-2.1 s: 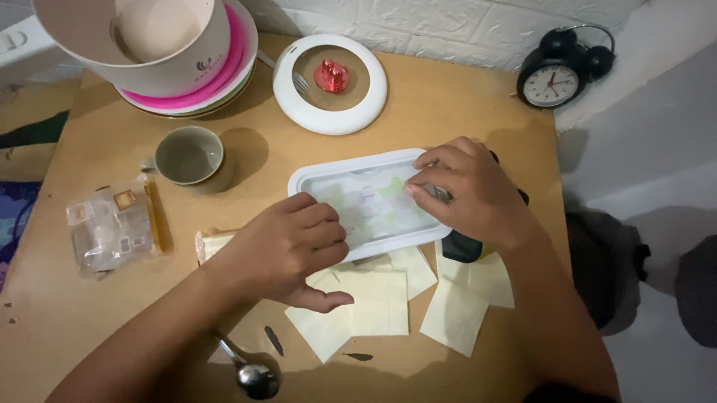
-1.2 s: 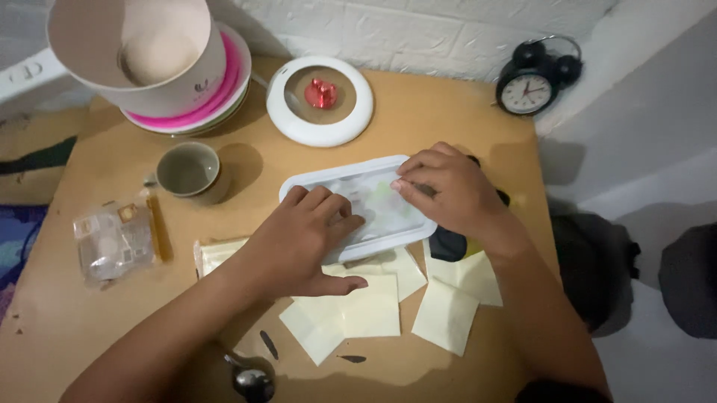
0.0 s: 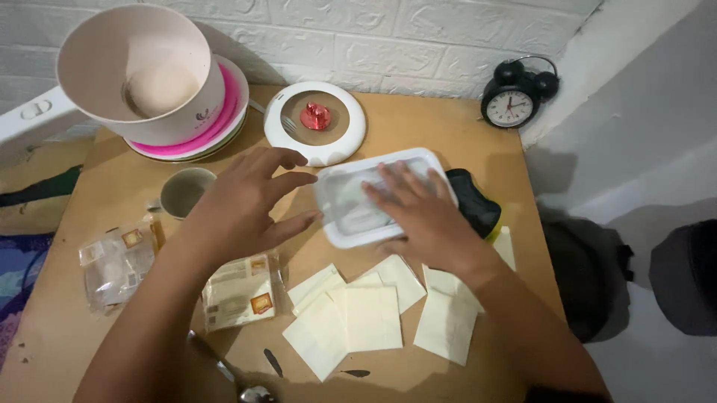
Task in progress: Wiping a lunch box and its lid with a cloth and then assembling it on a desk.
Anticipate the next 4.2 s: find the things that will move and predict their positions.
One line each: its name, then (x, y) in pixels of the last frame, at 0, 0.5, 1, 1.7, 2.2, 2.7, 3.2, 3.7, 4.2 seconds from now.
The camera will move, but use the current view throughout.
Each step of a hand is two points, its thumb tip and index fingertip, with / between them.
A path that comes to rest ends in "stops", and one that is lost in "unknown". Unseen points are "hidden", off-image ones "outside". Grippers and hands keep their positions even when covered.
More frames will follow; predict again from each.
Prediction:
white rectangular lunch box with lid: (384, 198) (420, 158) (419, 157) (418, 158) (414, 158) (411, 154) (406, 124) (400, 106) (398, 102)
round white-rimmed glass pot lid with red knob: (315, 123) (315, 123) (316, 120) (317, 103) (323, 94) (320, 202) (312, 205) (308, 204) (305, 203)
left hand: (313, 218)/(311, 181) (316, 204)/(316, 168) (325, 119)/(319, 108) (323, 93)/(317, 89) (307, 88)/(307, 75) (309, 218)/(317, 197) (303, 216)/(307, 196) (306, 216)/(310, 198) (305, 213)/(311, 192)
right hand: (382, 258)/(363, 187) (410, 207)/(405, 146) (408, 205)/(403, 145) (407, 206)/(404, 145) (405, 204)/(401, 145) (402, 201)/(398, 140) (391, 171)/(395, 111) (384, 151)/(390, 89) (369, 144)/(388, 89)

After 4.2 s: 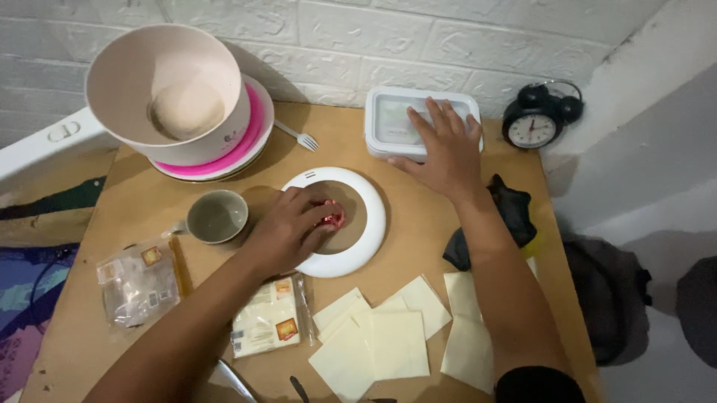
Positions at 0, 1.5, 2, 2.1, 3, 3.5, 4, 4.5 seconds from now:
white rectangular lunch box with lid: (422, 123) (429, 127) (426, 132) (428, 134) (433, 137) stops
round white-rimmed glass pot lid with red knob: (330, 222) (338, 227) (333, 225) (335, 224) (336, 223) (337, 223) (337, 223) (346, 223)
right hand: (392, 163)/(412, 110) (396, 164)/(416, 124) (408, 169)/(414, 125) (410, 173)/(414, 129) (413, 180)/(416, 131) (397, 174)/(417, 131) (396, 163)/(419, 132) (397, 160)/(420, 130)

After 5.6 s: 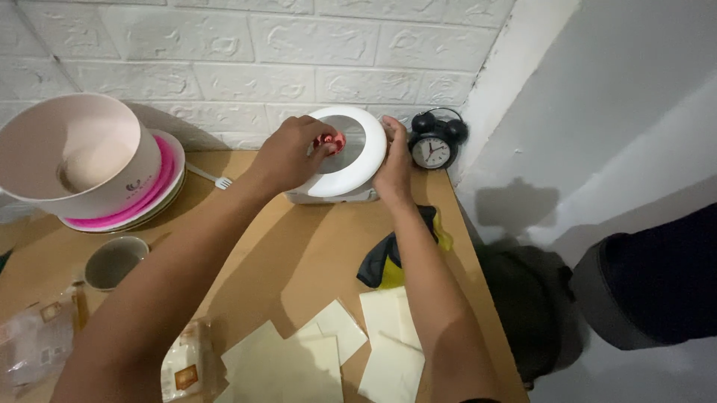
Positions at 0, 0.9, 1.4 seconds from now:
left hand: (332, 149)/(335, 135) (335, 157)/(341, 149) (338, 161)/(341, 151)
right hand: (370, 143)/(385, 116) (383, 141)/(376, 132) (381, 144)/(376, 135)

